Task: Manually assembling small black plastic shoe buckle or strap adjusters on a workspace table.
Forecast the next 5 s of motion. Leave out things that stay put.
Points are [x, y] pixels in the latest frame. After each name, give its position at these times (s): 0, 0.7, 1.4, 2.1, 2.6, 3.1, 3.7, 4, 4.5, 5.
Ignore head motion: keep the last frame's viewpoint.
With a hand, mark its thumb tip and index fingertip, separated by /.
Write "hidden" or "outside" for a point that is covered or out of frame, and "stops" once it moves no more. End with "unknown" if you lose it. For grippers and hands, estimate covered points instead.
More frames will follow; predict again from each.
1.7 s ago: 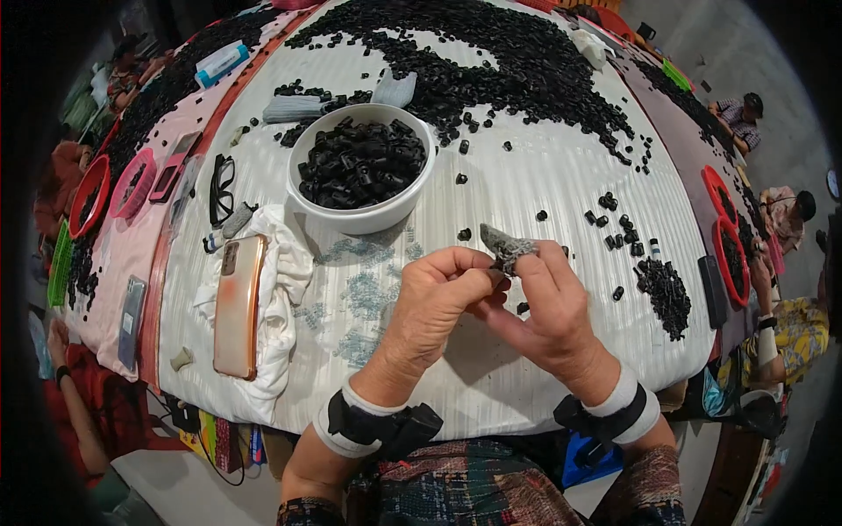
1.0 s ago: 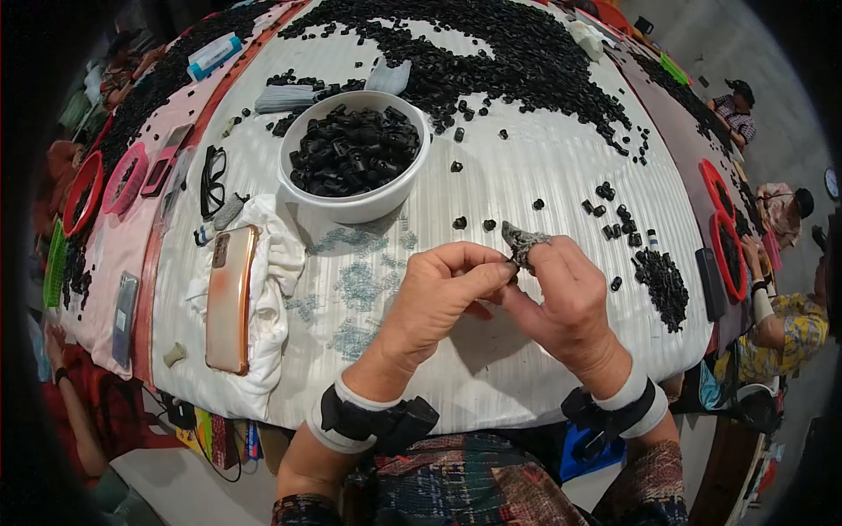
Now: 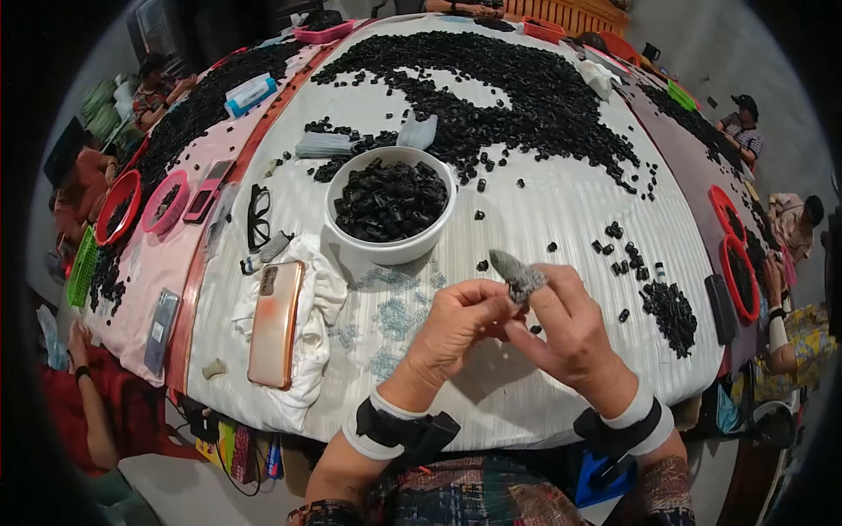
small black plastic adjuster: [517, 301] [523, 293] [435, 178] hidden hidden hidden hidden hidden hidden hidden
pile of small bluish metal springs: [395, 320] [395, 320] [395, 320] [438, 326] [435, 325] [432, 324] [445, 321] [460, 328] [471, 321] [385, 345]
left hand: [507, 299]/[513, 298] [510, 298]/[515, 293] [533, 338]/[537, 343] [384, 238]/[417, 261] [370, 255]/[411, 279] [360, 242]/[397, 264] [399, 241]/[423, 266] [405, 242]/[429, 267] [414, 243]/[436, 269] [433, 251]/[447, 274]
right hand: [519, 322]/[529, 293] [534, 309]/[537, 282] [462, 168]/[453, 160] [491, 325]/[473, 306] [397, 356]/[362, 325] [491, 323]/[479, 305] [485, 333]/[468, 309] [511, 349]/[498, 329] [518, 333]/[511, 317] [567, 297]/[560, 283]

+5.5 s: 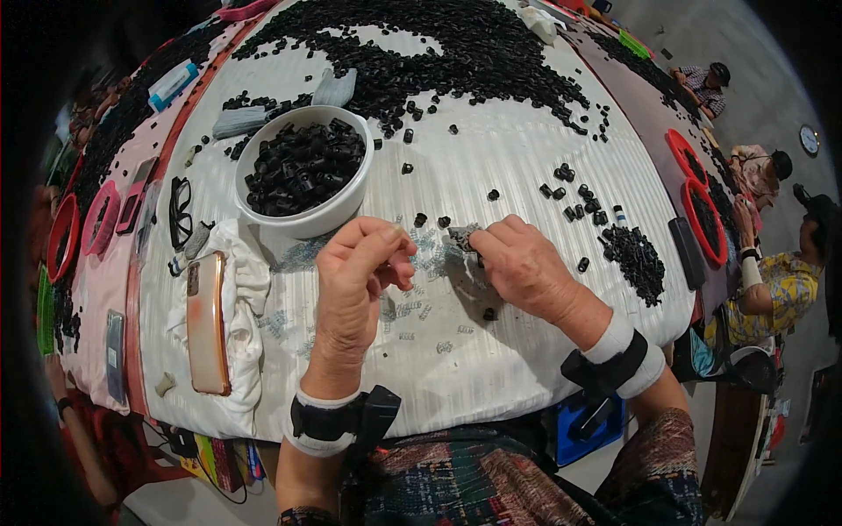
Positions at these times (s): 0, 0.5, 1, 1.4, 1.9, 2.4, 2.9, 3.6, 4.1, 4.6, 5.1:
small black plastic adjuster: [486, 256] [487, 262] [481, 252] [442, 249] [422, 239] [420, 232] [450, 255] [450, 261] [453, 262] [451, 262] [457, 274]
left hand: [381, 225]/[395, 241] [422, 239]/[422, 243] [432, 252]/[430, 250] [423, 239]/[426, 236] [423, 240]/[422, 225] [418, 235]/[418, 224] [445, 260]/[443, 245] [460, 271]/[455, 260] [458, 269]/[456, 259] [454, 272]/[454, 260] [450, 264]/[450, 251]
right hand: [496, 261]/[477, 245] [504, 260]/[487, 245] [493, 264]/[490, 240] [456, 262]/[454, 237] [515, 276]/[511, 263] [500, 286]/[488, 278] [492, 247]/[487, 209] [472, 256]/[476, 239] [485, 259]/[481, 243] [485, 261]/[483, 248] [495, 269]/[489, 254]

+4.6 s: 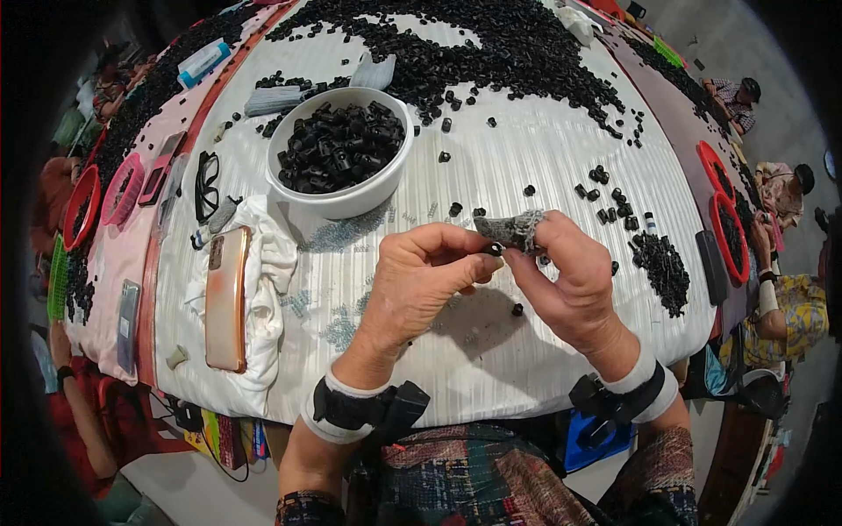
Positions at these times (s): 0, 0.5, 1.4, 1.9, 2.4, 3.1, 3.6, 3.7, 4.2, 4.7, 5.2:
small black plastic adjuster: [493, 249] [500, 261] [488, 240] [495, 248] [497, 251] [487, 253] [486, 256] [489, 260] [490, 270] [497, 267] [510, 258]
left hand: [488, 262]/[488, 250] [485, 254]/[485, 241] [483, 250]/[480, 236] [494, 260]/[490, 247] [495, 263]/[492, 253] [485, 259]/[486, 254] [482, 259]/[481, 255] [482, 263]/[483, 258] [483, 272]/[484, 269] [487, 259]/[493, 265] [500, 258]/[503, 258]
right hand: [519, 254]/[519, 240] [529, 263]/[527, 246] [529, 310]/[524, 301] [522, 244]/[524, 215] [513, 250]/[522, 238] [507, 268]/[513, 242] [483, 281]/[503, 253] [488, 282]/[504, 258] [494, 289]/[506, 272] [497, 282]/[521, 273] [523, 259]/[518, 233]

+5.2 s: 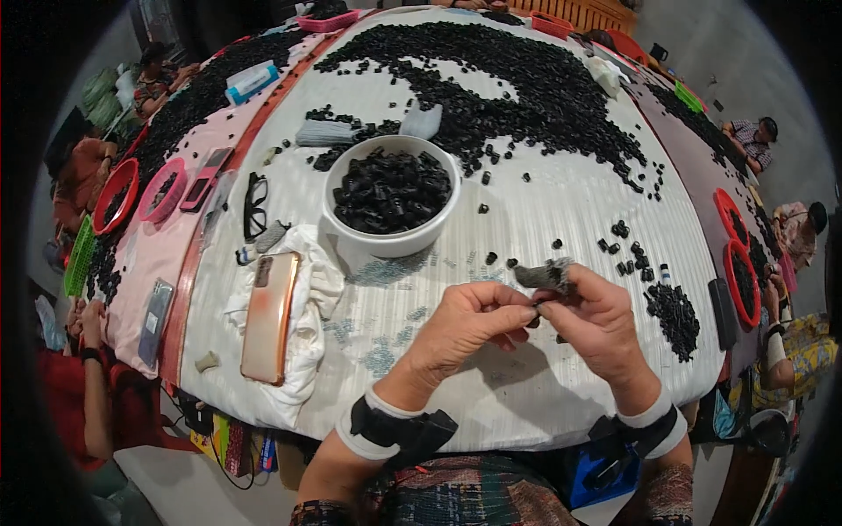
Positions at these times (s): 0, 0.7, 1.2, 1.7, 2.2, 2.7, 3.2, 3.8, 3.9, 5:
small black plastic adjuster: [568, 303] [568, 303] [567, 304] [554, 303] [538, 302] [519, 300] [514, 297] [518, 296] [518, 296] [481, 257]
left hand: [528, 307]/[531, 307] [478, 258]/[486, 271] [489, 273]/[490, 284] [522, 312]/[518, 308] [482, 266]/[482, 259] [512, 303]/[511, 289] [511, 305]/[511, 295] [510, 307]/[512, 295] [510, 306]/[512, 294] [477, 268]/[476, 256]
right hand: [548, 308]/[545, 285] [529, 219]/[533, 209] [579, 310]/[575, 295] [543, 329]/[532, 297] [528, 366]/[522, 351] [552, 312]/[557, 293] [544, 311]/[541, 293] [538, 311]/[537, 294] [539, 310]/[539, 294] [549, 252]/[554, 241]

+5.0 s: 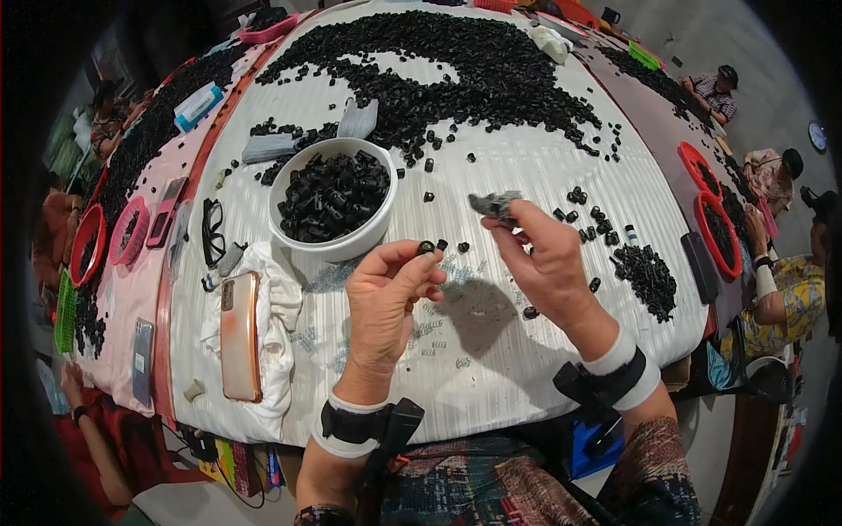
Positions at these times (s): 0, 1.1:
right hand: [498, 232]/[500, 220] [457, 246]/[450, 233]

